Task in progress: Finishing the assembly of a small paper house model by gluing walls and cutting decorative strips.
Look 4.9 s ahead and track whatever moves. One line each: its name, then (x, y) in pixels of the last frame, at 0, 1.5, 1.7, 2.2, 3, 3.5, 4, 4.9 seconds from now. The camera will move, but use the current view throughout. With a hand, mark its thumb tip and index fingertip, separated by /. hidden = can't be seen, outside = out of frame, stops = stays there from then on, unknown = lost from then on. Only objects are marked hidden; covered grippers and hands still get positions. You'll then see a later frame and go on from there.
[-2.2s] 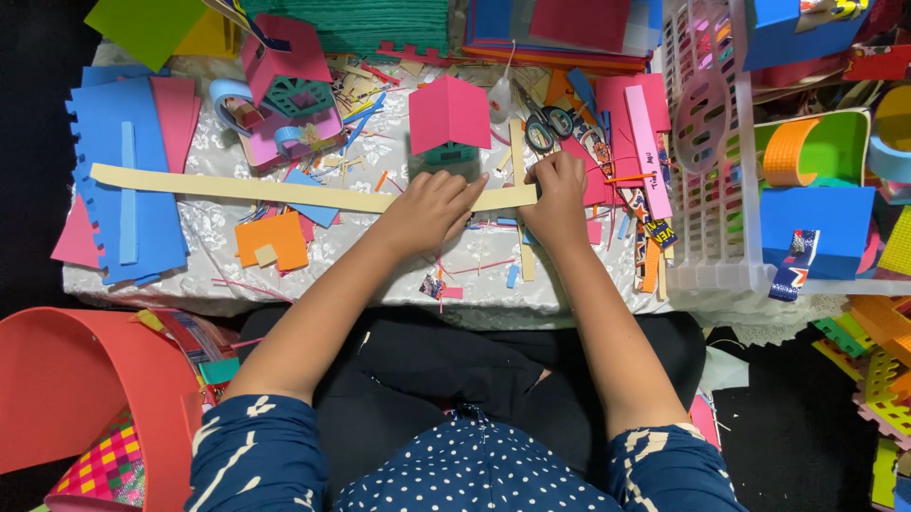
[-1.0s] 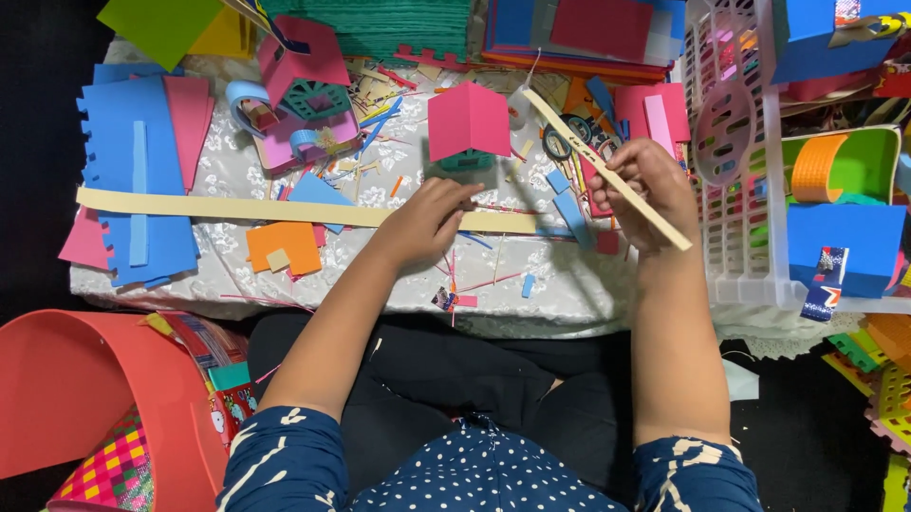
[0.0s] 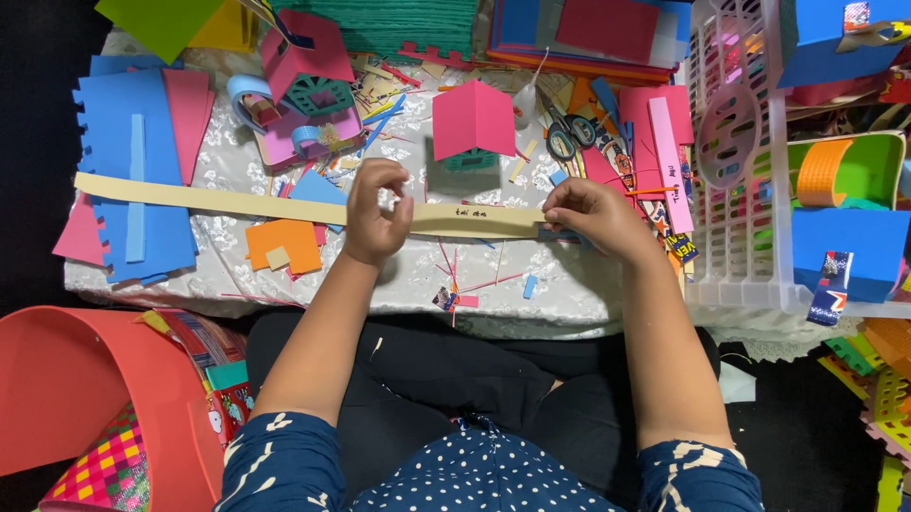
cream template strip with handwriting: (463, 215) (456, 204) (456, 202) (458, 200) (459, 201) (460, 201) (459, 185) (459, 191)
left hand: (411, 197)/(410, 181) (452, 218)/(449, 207) (449, 216)/(448, 207) (449, 212)/(448, 206) (446, 215)/(450, 206) (446, 218)/(453, 207) (440, 199)/(445, 189) (441, 204)/(451, 192)
right hand: (549, 218)/(546, 210) (526, 217)/(524, 202) (521, 216)/(519, 200) (527, 210)/(525, 199) (531, 211)/(526, 204) (533, 209)/(529, 207) (463, 250)/(461, 215) (569, 178)/(549, 164)

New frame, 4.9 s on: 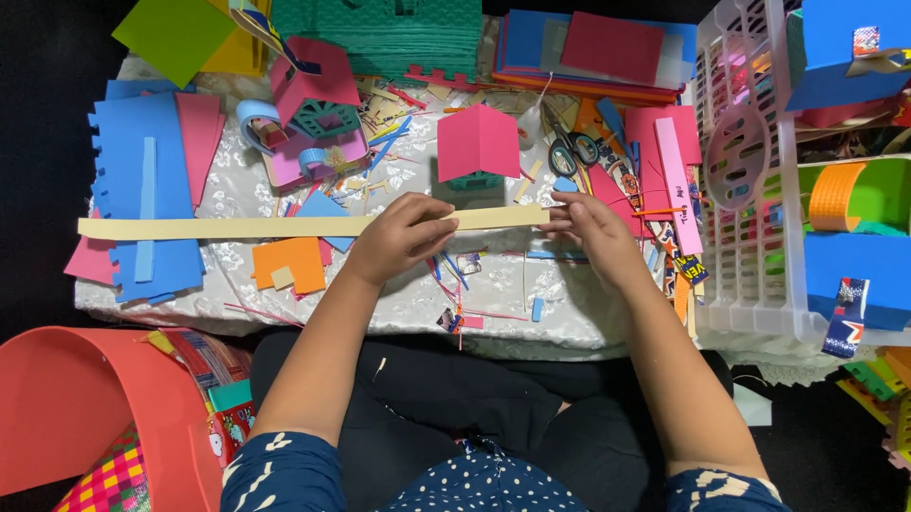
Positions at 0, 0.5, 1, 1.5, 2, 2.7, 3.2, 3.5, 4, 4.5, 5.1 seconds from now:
long cream foam strip: (313, 226) (306, 228) (309, 212) (339, 215) (350, 225) (360, 224) (360, 223) (359, 220) (364, 216) stops
cream template strip with handwriting: (467, 219) (464, 221) (462, 219) (491, 223) (513, 223) (519, 225) (518, 225) (513, 220) (516, 215) stops
black-handled scissors: (567, 144) (567, 144) (567, 144) (567, 144) (567, 144) (567, 144) (565, 150) (574, 139) (500, 280) (461, 271) (447, 265)
left hand: (449, 232)/(459, 221) (446, 234)/(456, 223) (450, 236)/(453, 228) (425, 217)/(424, 211) (436, 234)/(437, 223) (447, 228)/(443, 215) (443, 226)/(441, 216) (442, 224)/(440, 217) (446, 222)/(443, 217) (446, 220)/(443, 215) (436, 231)/(442, 210)
right hand: (577, 206)/(556, 191) (544, 217)/(537, 198) (541, 223)/(537, 204) (584, 221)/(580, 202) (608, 222)/(605, 205) (610, 224)/(608, 209) (574, 164)/(586, 156) (582, 156)/(599, 151) (509, 270)/(495, 294) (469, 258)/(460, 292) (448, 259)/(445, 290)

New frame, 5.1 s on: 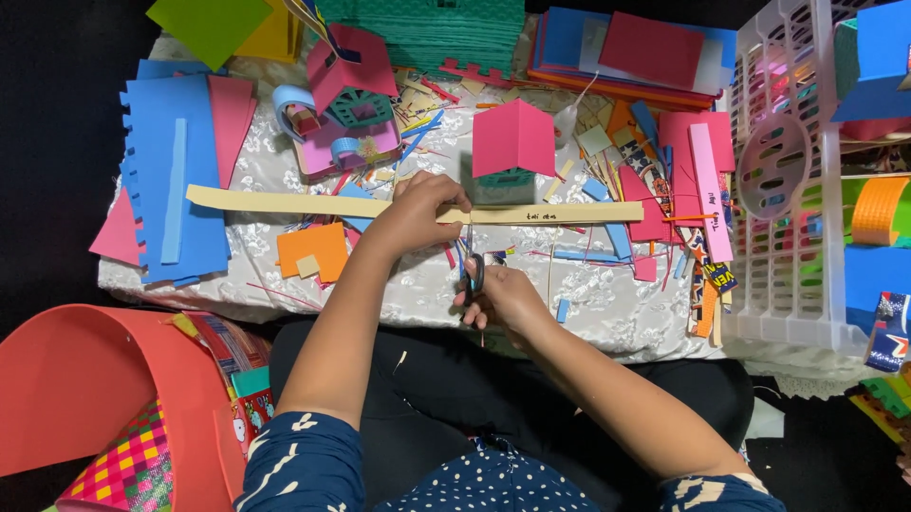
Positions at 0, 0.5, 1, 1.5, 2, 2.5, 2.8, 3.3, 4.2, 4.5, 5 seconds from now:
long cream foam strip: (387, 209) (388, 211) (389, 210) (388, 210) (386, 210) (339, 204) (338, 204) (305, 193) (162, 201) stops
cream template strip with handwriting: (555, 213) (558, 216) (558, 218) (561, 222) (560, 224) (563, 245) (563, 245) (563, 245) (547, 252) (544, 265) (686, 179)
black-handled scissors: (471, 265) (473, 260) (474, 261) (474, 257) (473, 254) (476, 249) (493, 274) (609, 243) (569, 260) (572, 266) (721, 197)
left hand: (457, 229)/(463, 209) (461, 230)/(462, 211) (463, 230)/(460, 215) (463, 231)/(458, 218) (463, 230)/(458, 218) (463, 233)/(461, 220) (466, 232)/(463, 225) (449, 220)/(455, 233) (233, 119)/(218, 116) (476, 231)/(475, 226) (498, 243)/(504, 220)
right hand: (469, 259)/(463, 290) (469, 254)/(464, 286) (468, 256)/(467, 286) (470, 251)/(466, 281) (471, 249)/(467, 278) (473, 245)/(468, 274) (485, 274)/(488, 292) (603, 247)/(611, 235) (587, 271)/(582, 245) (589, 273)/(583, 254) (691, 197)/(713, 197)

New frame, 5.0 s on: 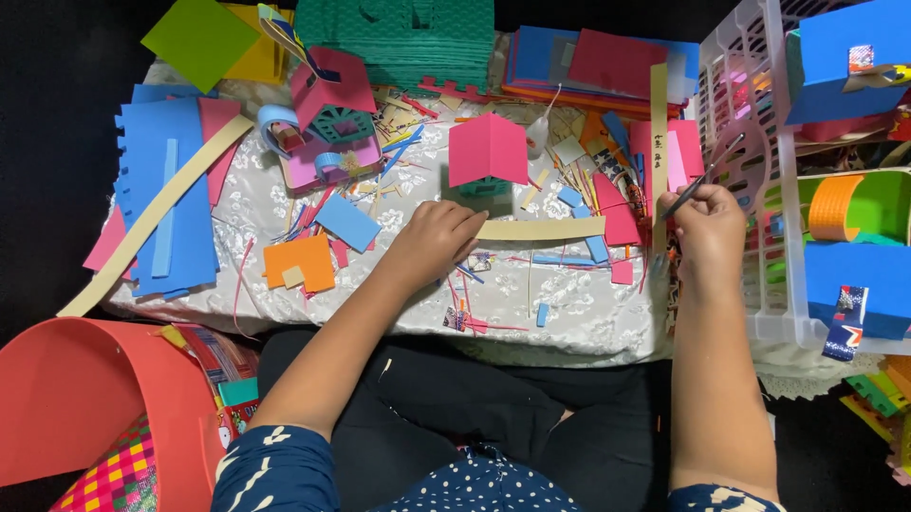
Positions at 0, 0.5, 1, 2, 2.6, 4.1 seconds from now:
cream template strip with handwriting: (659, 174) (607, 186) stops
black-handled scissors: (692, 189) (585, 258) (549, 207) (503, 261) (494, 259) (492, 253)
short plain cream foam strip: (530, 230) (520, 252) (515, 159) (466, 134) stops
left hand: (479, 239)/(485, 217) (477, 223)/(498, 216) (506, 242)/(502, 229) (476, 206)/(476, 220) stops
right hand: (664, 190)/(685, 190) (574, 278)/(583, 258) (517, 215)/(536, 204) (485, 263)/(487, 263) (478, 264)/(484, 268) (472, 258)/(484, 266)

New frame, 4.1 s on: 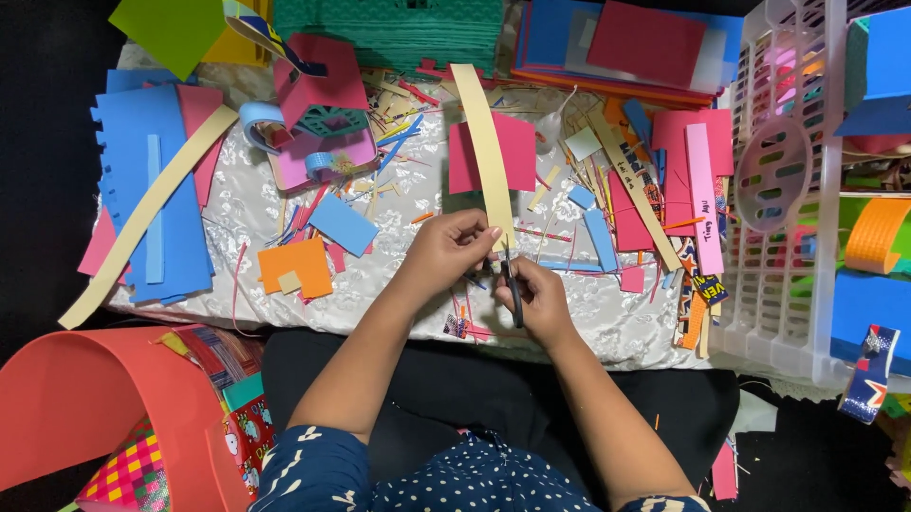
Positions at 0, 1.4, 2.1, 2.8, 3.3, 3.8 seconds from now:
black-handled scissors: (511, 280) (512, 279) (526, 291) (521, 274) (516, 272) (525, 277)
short plain cream foam strip: (488, 156) (491, 154) (517, 182) (507, 138) (500, 139) (524, 162)
left hand: (494, 236)/(488, 249) (496, 244)/(491, 255) (518, 245)/(510, 260) (510, 221)/(504, 241) (504, 219)/(502, 235) (514, 237)/(510, 254)
right hand: (490, 289)/(501, 291) (494, 287)/(508, 300) (508, 294)/(515, 299) (500, 280)/(510, 284) stops

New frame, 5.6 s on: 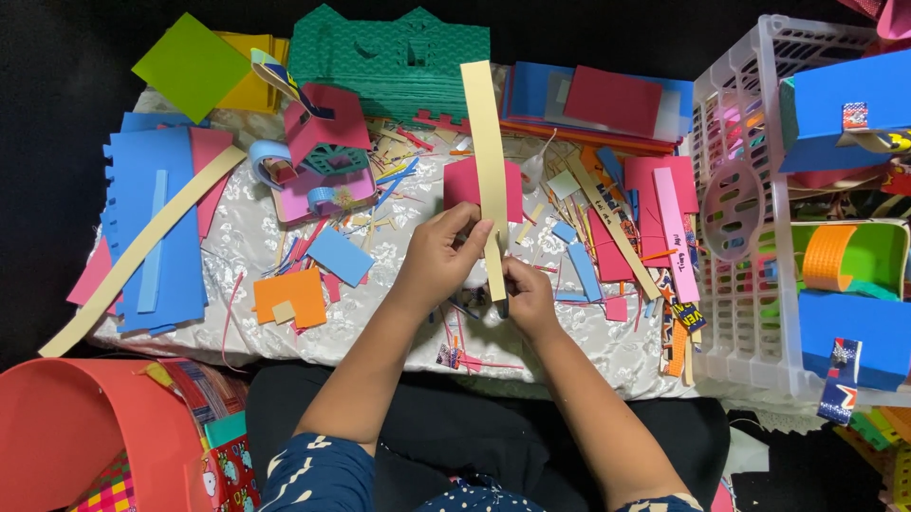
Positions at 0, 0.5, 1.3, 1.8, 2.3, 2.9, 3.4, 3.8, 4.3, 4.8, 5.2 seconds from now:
short plain cream foam strip: (491, 181) (507, 192) (516, 201) (492, 211) (491, 212) (494, 212) (501, 221) (501, 220) (494, 233) (486, 231) (487, 234)
left hand: (490, 224)/(489, 238) (498, 232)/(496, 243) (503, 242)/(499, 254) (488, 229)/(485, 235) (487, 225)/(482, 239) (492, 228)/(485, 241) (498, 233)/(490, 247) (498, 233)/(489, 249) (491, 240)/(482, 249) (480, 223)/(477, 238) (481, 229)/(479, 239)

